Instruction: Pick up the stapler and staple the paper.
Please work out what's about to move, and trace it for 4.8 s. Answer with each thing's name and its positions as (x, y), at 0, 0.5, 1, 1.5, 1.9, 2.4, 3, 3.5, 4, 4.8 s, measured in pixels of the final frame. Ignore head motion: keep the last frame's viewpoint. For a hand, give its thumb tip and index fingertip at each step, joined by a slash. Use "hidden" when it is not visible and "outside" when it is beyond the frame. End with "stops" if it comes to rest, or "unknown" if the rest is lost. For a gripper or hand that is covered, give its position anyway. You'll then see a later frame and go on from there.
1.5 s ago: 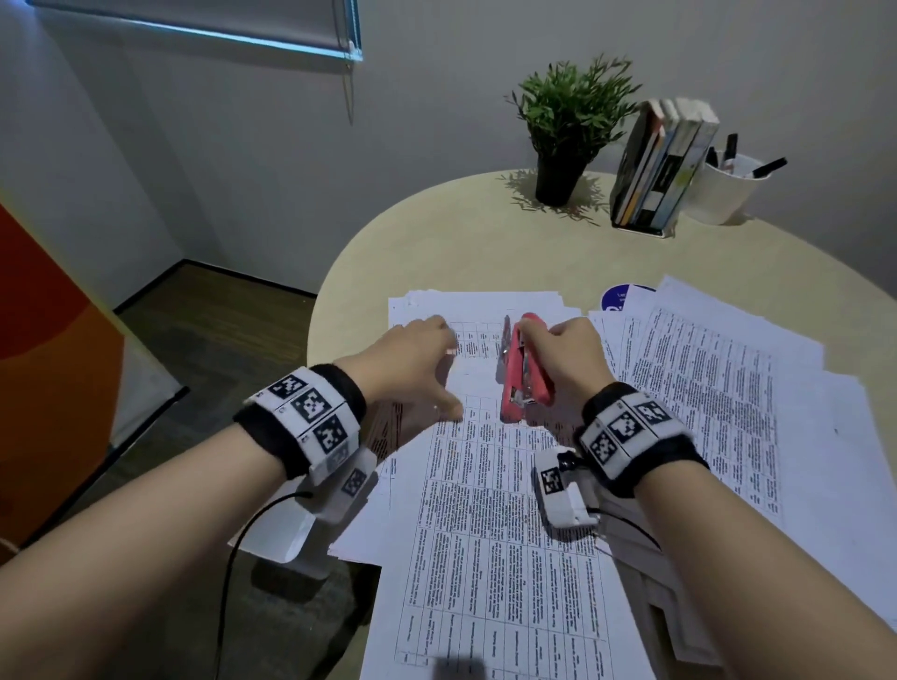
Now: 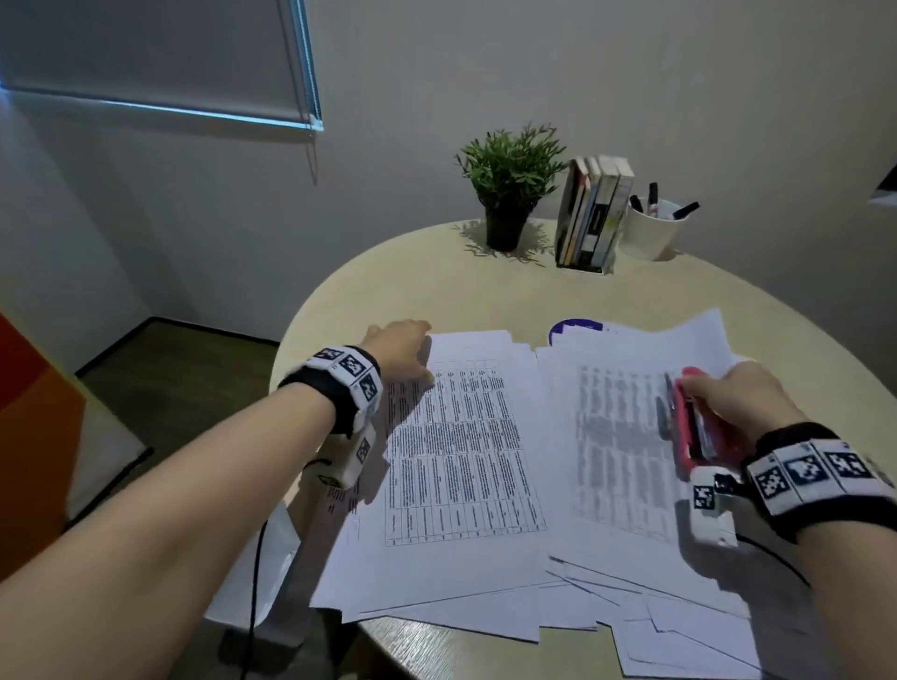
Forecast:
pink stapler: (694, 425) (680, 389) (553, 420) (516, 431) (511, 425) (508, 409) (518, 396) (554, 420) (551, 340) (647, 393)
set of printed sheets: (638, 451) (671, 444) (671, 444) (671, 444) (671, 444) (671, 444) (671, 444) (671, 444) (671, 444) hidden
set of printed sheets: (455, 456) (463, 480) (475, 525) (474, 539) (475, 544) (477, 534) (470, 528) (469, 514) (480, 374) (621, 452)
left hand: (437, 377)/(428, 322) (459, 345)/(456, 338) (476, 394)/(480, 364) (477, 475)/(451, 435) (474, 476)/(453, 431) (478, 471)/(459, 413) (473, 442)/(454, 394) (448, 391)/(457, 377) (398, 243)/(386, 217) (456, 383)/(448, 355)
right hand: (680, 374)/(703, 406) (673, 340)/(686, 383) (531, 372)/(555, 399) (499, 386)/(515, 386) (499, 384)/(512, 388) (503, 369)/(516, 375) (516, 353)/(528, 381) (534, 368)/(534, 407) (547, 280)/(542, 324) (640, 346)/(654, 385)

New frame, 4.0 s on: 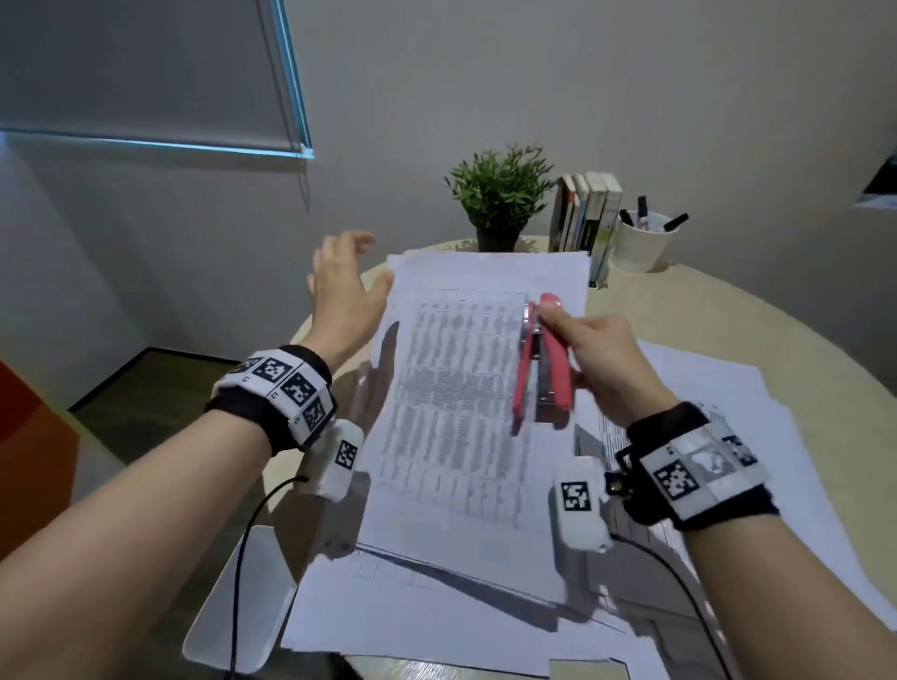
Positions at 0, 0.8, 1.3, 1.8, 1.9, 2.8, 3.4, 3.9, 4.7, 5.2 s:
pink stapler: (544, 362) (647, 409) (579, 427) (582, 439) (582, 441) (577, 445) (577, 444) (575, 446) (509, 450) (483, 462)
set of printed sheets: (469, 407) (621, 474) stops
set of printed sheets: (413, 617) (413, 617) (428, 532) (430, 544) (430, 546) (432, 579) (418, 539) (436, 556) (455, 581) (452, 586)
left hand: (385, 268)/(372, 243) (451, 407)/(442, 377) (455, 407)/(460, 386) (460, 450)/(451, 403) (455, 456)/(443, 407) (432, 447)/(434, 438) (436, 409)/(446, 391) (440, 421)/(423, 401) (437, 490)/(425, 466) (431, 510)/(406, 478)
right hand: (537, 300)/(534, 345) (636, 361)/(653, 401) (565, 380)/(587, 413) (567, 393)/(591, 416) (565, 394)/(590, 418) (560, 400)/(584, 421) (560, 400)/(585, 420) (558, 402)/(583, 423) (488, 398)/(512, 413) (456, 417)/(475, 416)

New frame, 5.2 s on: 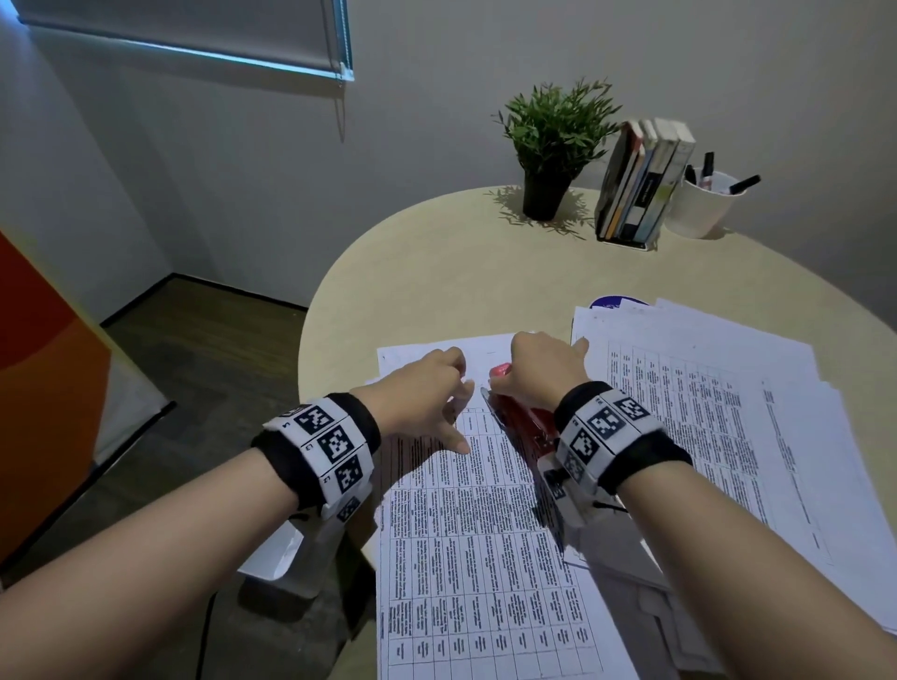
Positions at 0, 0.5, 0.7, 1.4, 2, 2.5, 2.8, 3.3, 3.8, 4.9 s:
pink stapler: (521, 414) (509, 412) (512, 415) (500, 393) (538, 359) (569, 398) (580, 298) (756, 415) (651, 380) (512, 396)
set of printed sheets: (484, 526) (480, 527) (479, 524) (477, 517) (485, 514) (481, 459) (518, 333) (679, 443) (683, 424) (683, 424)
set of printed sheets: hidden hidden hidden hidden hidden hidden (491, 572) (491, 572) (502, 501) (489, 517)
left hand: (466, 453)/(441, 421) (462, 456)/(438, 423) (462, 455)/(441, 425) (460, 454)/(437, 419) (470, 420)/(456, 348) (452, 303)/(436, 309) (413, 163)/(405, 136) (485, 361)/(474, 324) (487, 363)/(487, 359) (483, 446)/(455, 416)
right hand: (497, 367)/(519, 367) (489, 360)/(503, 370) (496, 360)/(513, 369) (491, 349)/(506, 354) (539, 311)/(540, 346) (536, 337)/(538, 379) (580, 232)/(565, 281) (741, 364)/(770, 398) (636, 327)/(651, 365) (501, 342)/(515, 350)

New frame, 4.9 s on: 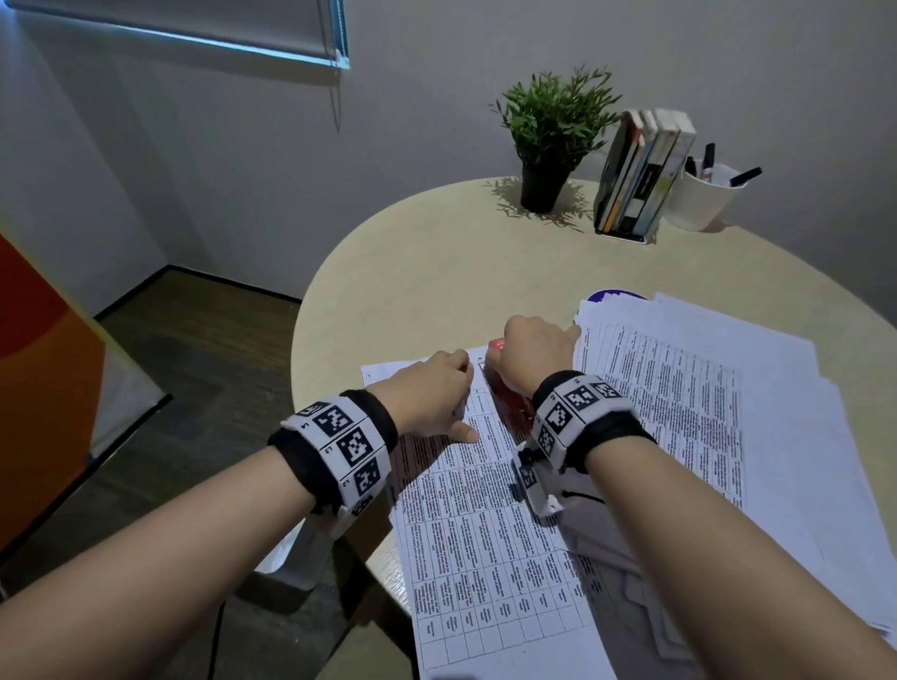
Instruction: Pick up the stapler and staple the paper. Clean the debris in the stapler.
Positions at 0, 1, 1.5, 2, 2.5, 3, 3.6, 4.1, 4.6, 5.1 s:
pink stapler: (507, 390) (513, 365) (577, 358) (600, 278) (740, 386) (523, 325) (221, 370) (239, 403) stops
set of printed sheets: (484, 512) (480, 508) (480, 477) (504, 297) (648, 416) (656, 419) stops
left hand: (478, 440)/(449, 410) (475, 441)/(447, 407) (447, 355)/(437, 343) (427, 162)/(422, 125) (399, 318)/(391, 291) (354, 295)/(353, 286) (190, 325)/(208, 345) (213, 422)/(216, 402) (214, 419)/(216, 408) (206, 414)/(210, 411)
right hand: (497, 336)/(511, 344) (513, 317)/(526, 334) (555, 300)/(554, 344) (603, 212)/(588, 260) (754, 338)/(783, 360) (520, 267)/(504, 308) (196, 340)/(217, 357) (194, 393)/(228, 394) (193, 397)/(232, 403) (182, 401)/(237, 395)

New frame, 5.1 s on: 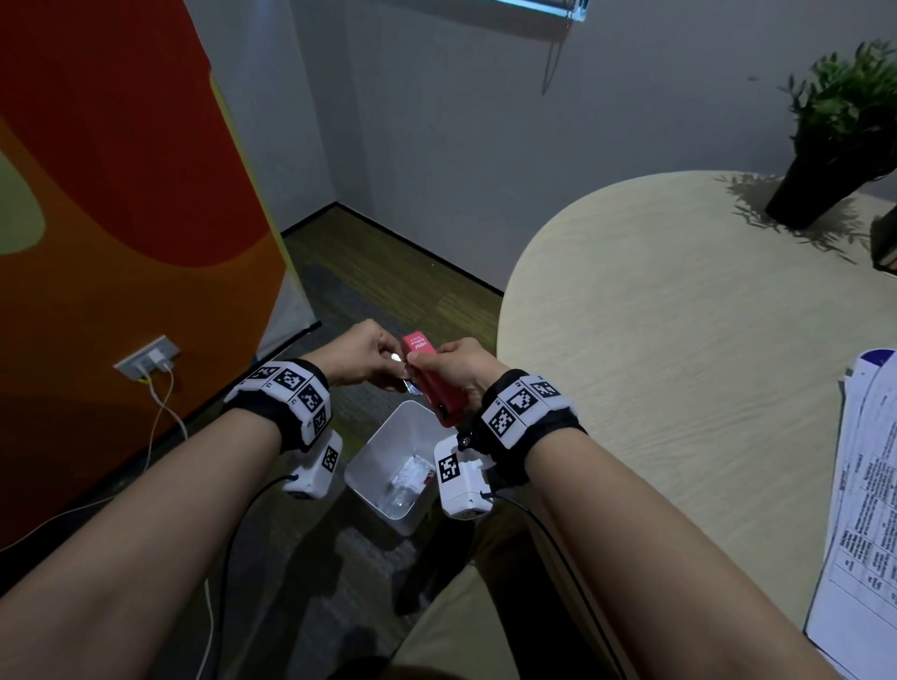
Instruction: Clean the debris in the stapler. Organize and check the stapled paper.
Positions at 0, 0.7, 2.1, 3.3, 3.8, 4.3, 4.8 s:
pink stapler: (433, 377) (434, 381) (434, 382) (438, 387) (436, 374) (740, 336) (739, 281)
left hand: (404, 375)/(409, 374) (406, 376)/(411, 377) (382, 379)/(385, 376) (385, 353)/(384, 356) (389, 334)/(378, 320) (706, 363)/(682, 322) (725, 259)/(671, 266)
right hand: (390, 358)/(425, 359) (398, 362)/(423, 373) (402, 363)/(425, 374) (402, 356)/(430, 372) (410, 338)/(437, 352) (707, 280)/(695, 311) outside

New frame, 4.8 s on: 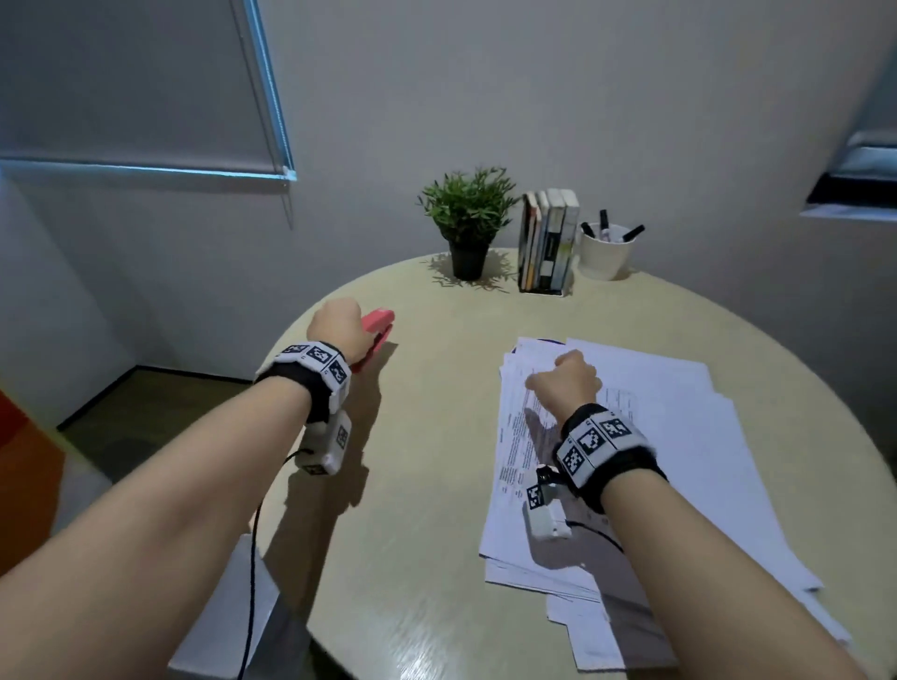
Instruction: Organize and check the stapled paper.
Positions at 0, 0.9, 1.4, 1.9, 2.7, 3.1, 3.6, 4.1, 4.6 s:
stack of printed papers: (631, 463) (631, 463) (612, 473) (597, 440) (540, 298) (530, 325) (587, 322) (575, 349) (575, 353)
left hand: (382, 321)/(353, 335) (525, 381)/(490, 357) (547, 397)/(546, 375) (533, 380)/(539, 361) (496, 262)/(505, 259) (478, 317)/(482, 313) (484, 317)/(473, 303) (491, 322)/(490, 310) (487, 304)/(486, 292)
right hand: (535, 383)/(555, 367) (560, 430)/(606, 403) (560, 430)/(606, 402) (716, 423)/(752, 413) (670, 358)/(658, 371) (634, 403)/(640, 393) (734, 355)/(756, 330) (716, 369)/(715, 348) (718, 362)/(716, 341)

